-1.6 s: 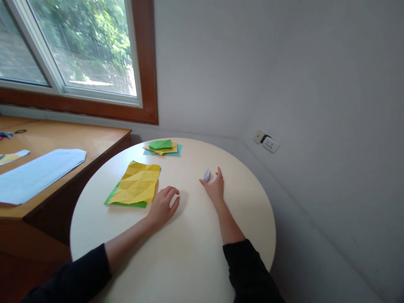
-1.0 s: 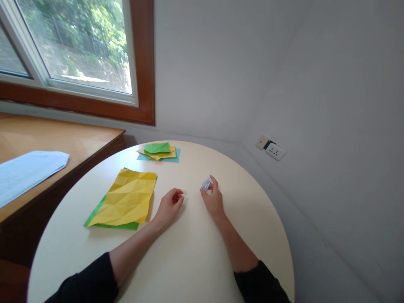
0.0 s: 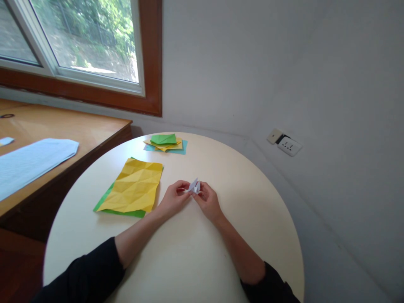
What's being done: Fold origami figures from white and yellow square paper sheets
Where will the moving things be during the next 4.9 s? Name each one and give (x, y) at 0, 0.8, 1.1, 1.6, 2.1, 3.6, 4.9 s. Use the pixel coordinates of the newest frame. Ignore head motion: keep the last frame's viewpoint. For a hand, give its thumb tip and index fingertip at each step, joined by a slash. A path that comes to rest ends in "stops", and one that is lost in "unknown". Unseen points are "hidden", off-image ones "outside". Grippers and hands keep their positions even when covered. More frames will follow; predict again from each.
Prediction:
right hand: (192, 192)/(193, 186) (197, 188)/(199, 194) (198, 187)/(202, 194) (198, 187)/(196, 188) (197, 188)/(194, 186) (196, 189)/(200, 186) (195, 190)/(200, 189)

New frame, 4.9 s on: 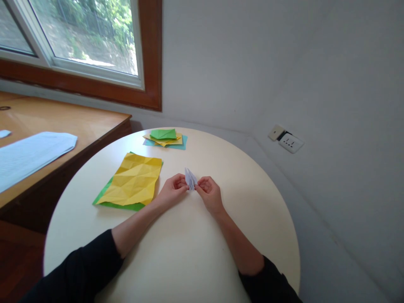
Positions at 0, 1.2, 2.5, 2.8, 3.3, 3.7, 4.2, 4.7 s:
white origami paper: (191, 180) (190, 179) (190, 190) (191, 185) (191, 186) (190, 181) (193, 188) (191, 185)
right hand: (195, 185)/(199, 184) (194, 185)/(194, 178) (195, 188)/(191, 187) (193, 189)/(189, 182) (194, 186)/(192, 184) (192, 186)/(190, 189) (193, 186)/(193, 183) (192, 186)/(195, 189)

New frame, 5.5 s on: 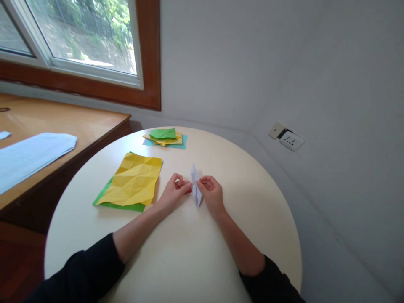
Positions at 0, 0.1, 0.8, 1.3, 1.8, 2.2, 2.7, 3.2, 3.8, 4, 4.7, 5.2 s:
left hand: (193, 183)/(184, 183) (198, 188)/(188, 189) (196, 188)/(191, 190) (191, 183)/(189, 189) (190, 183)/(187, 192) (189, 183)/(187, 191) (192, 182)/(185, 184) (194, 186)/(183, 184) (192, 184)/(185, 177) (194, 186)/(188, 179) (191, 185)/(187, 183) (190, 181)/(181, 181)
right hand: (196, 182)/(201, 181) (199, 180)/(204, 180) (200, 181)/(203, 181) (196, 183)/(201, 180) (199, 184)/(200, 174) (198, 182)/(200, 179) (193, 185)/(197, 186) (192, 186)/(189, 182) (195, 184)/(197, 178) (196, 183)/(201, 176) stops

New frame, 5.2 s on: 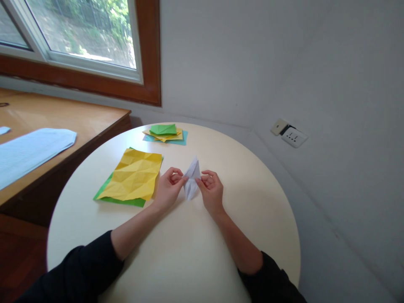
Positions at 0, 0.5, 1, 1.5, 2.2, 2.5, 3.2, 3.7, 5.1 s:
white origami paper: (192, 178) (190, 178) (191, 179) (190, 179) (190, 184) (190, 184) (191, 180) (193, 182) (193, 170)
left hand: (190, 177)/(182, 177) (187, 175)/(185, 173) (187, 177)/(187, 177) (188, 180)/(187, 174) (187, 176)/(186, 179) (188, 175)/(187, 178) (197, 187)/(189, 166) (189, 179)/(192, 172) (187, 177)/(190, 178)
right hand: (196, 179)/(201, 174) (196, 180)/(196, 174) (196, 181)/(195, 181) (193, 181)/(194, 178) (194, 181)/(194, 182) (199, 177)/(197, 179) (198, 179)/(200, 182) (201, 177)/(201, 174) (200, 180)/(194, 176)

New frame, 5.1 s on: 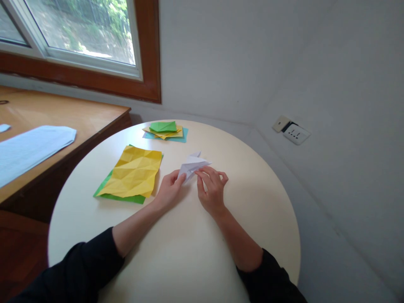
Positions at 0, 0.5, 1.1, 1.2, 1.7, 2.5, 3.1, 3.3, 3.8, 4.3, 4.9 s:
white origami paper: (193, 167) (195, 171) (193, 171) (192, 173) (190, 174) (194, 176) (194, 171) (161, 157) (138, 153) stops
left hand: (187, 174)/(190, 175) (193, 180)/(195, 175) (195, 186)/(188, 165) (194, 185)/(190, 167) (183, 170)/(188, 168) (180, 169)/(187, 171) (176, 162)/(177, 175) (150, 151)/(149, 159) (123, 158)/(114, 145) (155, 174)/(151, 161) unknown
right hand: (200, 177)/(194, 173) (200, 177)/(196, 173) (191, 184)/(190, 166) (189, 186)/(188, 166) (184, 190)/(195, 162) (209, 169)/(209, 178) unknown

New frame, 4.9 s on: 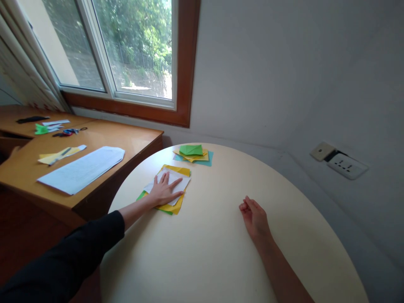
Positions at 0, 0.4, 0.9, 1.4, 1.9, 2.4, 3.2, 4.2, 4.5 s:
white origami paper: (171, 184) (171, 184) (171, 184) (171, 184) (171, 184) (171, 184) (171, 184) (170, 174) hidden
large creased yellow paper sheet: (170, 190) (170, 190) (170, 190) (170, 190) (170, 190) (170, 190) (170, 190) (169, 182) (171, 173)
right hand: (245, 197)/(246, 202) (246, 197)/(246, 202) (241, 197)/(241, 206) (228, 266)/(223, 222) (230, 302)/(221, 235) outside/(220, 236) outside/(221, 233) outside/(222, 235) outside/(223, 238)

